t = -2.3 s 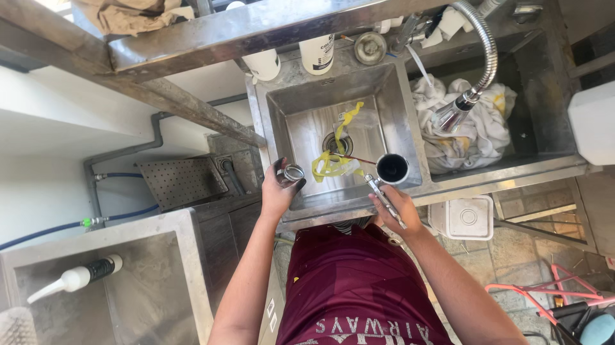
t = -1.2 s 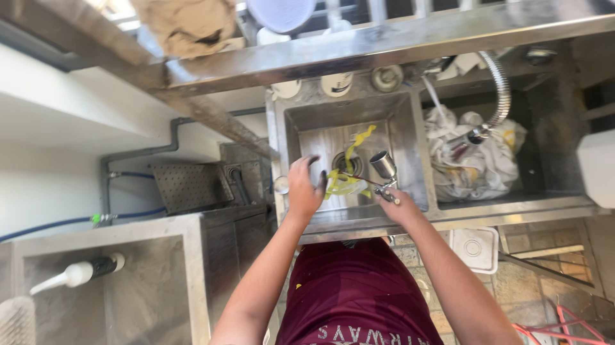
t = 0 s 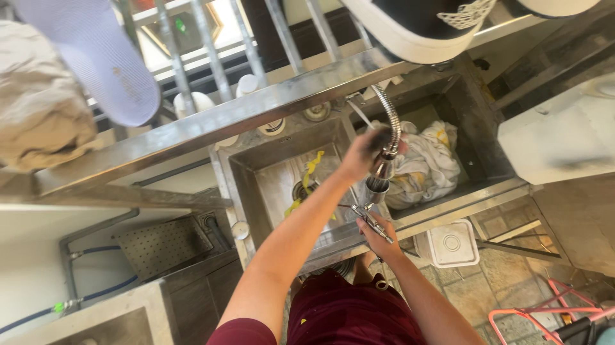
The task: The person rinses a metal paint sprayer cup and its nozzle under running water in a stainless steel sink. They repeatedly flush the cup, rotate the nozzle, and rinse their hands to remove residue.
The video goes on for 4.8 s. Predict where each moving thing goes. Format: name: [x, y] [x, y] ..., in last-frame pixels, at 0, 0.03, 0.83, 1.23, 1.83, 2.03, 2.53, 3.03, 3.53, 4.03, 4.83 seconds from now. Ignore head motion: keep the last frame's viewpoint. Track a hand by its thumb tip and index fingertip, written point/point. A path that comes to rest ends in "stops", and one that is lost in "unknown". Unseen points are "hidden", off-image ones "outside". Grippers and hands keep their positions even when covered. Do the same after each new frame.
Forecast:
metal paint sprayer with cup: [371, 210] [369, 210] [323, 209] [330, 209] [329, 212] [329, 212] [335, 208] [342, 211] [352, 210] [350, 210] [343, 214]
flexible chrome faucet: [388, 153] [389, 153] [323, 149] stops
left hand: [391, 143]/[399, 132] [399, 154]/[404, 142] [306, 149]/[312, 139] [262, 200]/[271, 201] [280, 212]/[289, 212] [284, 219]/[290, 214] [284, 227]/[291, 227] [301, 204]/[308, 205] [327, 187]/[332, 185] [325, 185]/[326, 181] [313, 187]/[315, 176]
right hand: [359, 220]/[359, 224] [357, 220]/[358, 223] [315, 224]/[318, 225] [320, 223]/[321, 222] [317, 226]/[321, 222] [318, 226]/[321, 223] [335, 227]/[339, 222] [340, 230]/[343, 220] [345, 228]/[349, 221] [342, 229]/[345, 220] [335, 233]/[338, 226]

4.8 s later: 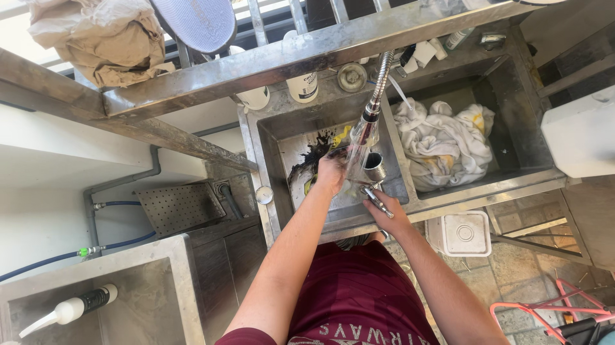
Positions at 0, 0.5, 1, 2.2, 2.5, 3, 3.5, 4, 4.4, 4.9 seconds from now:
metal paint sprayer with cup: [375, 185] [380, 167] [375, 178] [369, 189] [367, 187] [366, 189] [365, 187] [375, 172] [377, 180] [373, 186]
left hand: [345, 156]/[349, 145] [337, 161]/[340, 153] [352, 166]/[355, 156] [323, 153]/[324, 149] [322, 156]/[323, 150] [320, 158]/[321, 148] [320, 158]/[321, 150] [319, 163]/[321, 154] [314, 164]/[316, 155] [312, 162]/[313, 154]
right hand: [365, 203]/[368, 197] [372, 190]/[379, 180] [375, 191]/[383, 182] [381, 214]/[375, 208] [380, 213]/[373, 206] [379, 215]/[370, 206] [379, 211]/[375, 205] [385, 193]/[378, 179] [388, 198]/[376, 184] [384, 204]/[379, 201]

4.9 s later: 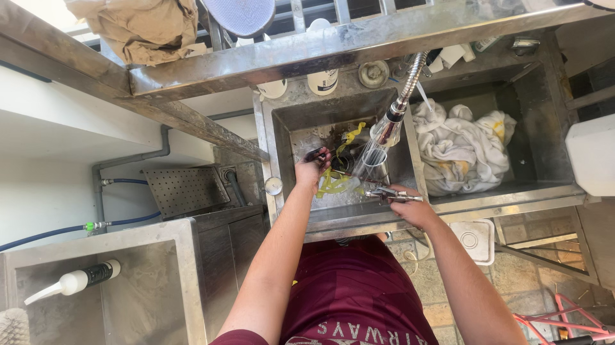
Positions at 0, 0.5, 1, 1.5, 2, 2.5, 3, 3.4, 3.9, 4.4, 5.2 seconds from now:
metal paint sprayer with cup: [382, 187] [393, 172] [392, 181] [393, 182] [389, 169] [387, 177] [388, 179] [406, 196] stops
left hand: [322, 158]/[323, 150] [356, 159]/[360, 152] [367, 162]/[365, 154] [357, 171]/[359, 159] [363, 169]/[366, 159] [354, 170]/[358, 158] [356, 171]/[359, 158] [359, 171]/[356, 164] [361, 172]/[359, 165] [366, 170]/[357, 171] [364, 157]/[363, 152]
right hand: [392, 206]/[387, 202] [388, 192]/[396, 176] [398, 192]/[415, 176] [403, 202]/[430, 186] [394, 182]/[398, 173] [399, 198]/[396, 188] [396, 196]/[398, 187] [365, 163]/[363, 159] [366, 161]/[364, 161] [371, 152]/[365, 156] [362, 161]/[361, 155]

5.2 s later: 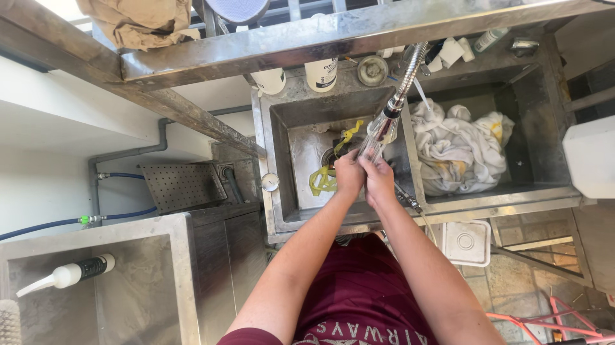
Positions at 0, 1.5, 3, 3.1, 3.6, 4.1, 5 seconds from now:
left hand: [364, 154]/[363, 149] [367, 165]/[375, 149] [351, 165]/[373, 159] [339, 157]/[372, 152] [352, 161]/[370, 157] [390, 190]/[376, 160] [324, 148]/[369, 143]
right hand: [361, 158]/[360, 152] [365, 160]/[362, 153] [375, 143]/[368, 149] [367, 154]/[364, 152] [371, 146]/[365, 153] [379, 145]/[370, 158] [356, 162]/[363, 144]

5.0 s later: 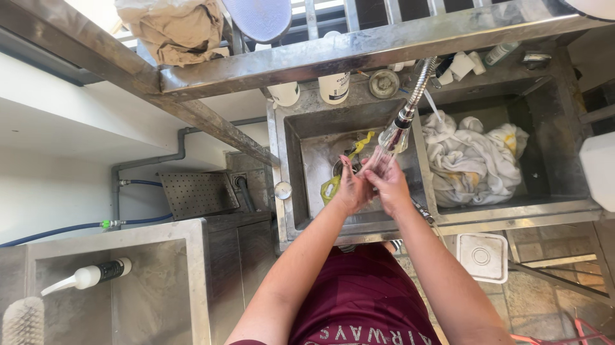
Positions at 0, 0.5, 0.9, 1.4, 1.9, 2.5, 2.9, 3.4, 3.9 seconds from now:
white toothbrush: [433, 106] [433, 106] [433, 106] [436, 106] [429, 101] [389, 177] [393, 171] [380, 181] [377, 182]
left hand: [336, 158]/[380, 154] [344, 156]/[389, 159] [381, 156]/[391, 157] [377, 161]/[376, 165] [377, 150]/[379, 146] [388, 157]/[398, 171] [381, 169]/[385, 167] [378, 167]/[387, 170] [373, 157]/[389, 161]
right hand: [368, 172]/[374, 155] [369, 161]/[382, 151] [384, 159]/[379, 153] [432, 109]/[434, 101] [419, 107]/[425, 96] [397, 186]/[395, 177] [397, 185]/[397, 177] [387, 186]/[387, 178] [384, 189]/[384, 181]

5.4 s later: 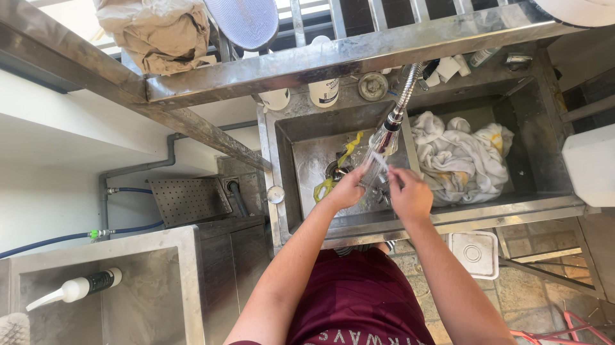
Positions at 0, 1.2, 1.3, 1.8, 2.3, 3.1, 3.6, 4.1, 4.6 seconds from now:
white toothbrush: [386, 168] [381, 167] [375, 171] [380, 169] [385, 165] [385, 165] [381, 163] [370, 172] [375, 168]
left hand: [360, 189]/[371, 158] [359, 193]/[365, 173] [358, 194]/[367, 172] [359, 194]/[365, 173] [357, 195]/[364, 177] [362, 191]/[369, 172] [357, 195]/[356, 175] [363, 194]/[367, 173] [364, 194]/[370, 172]

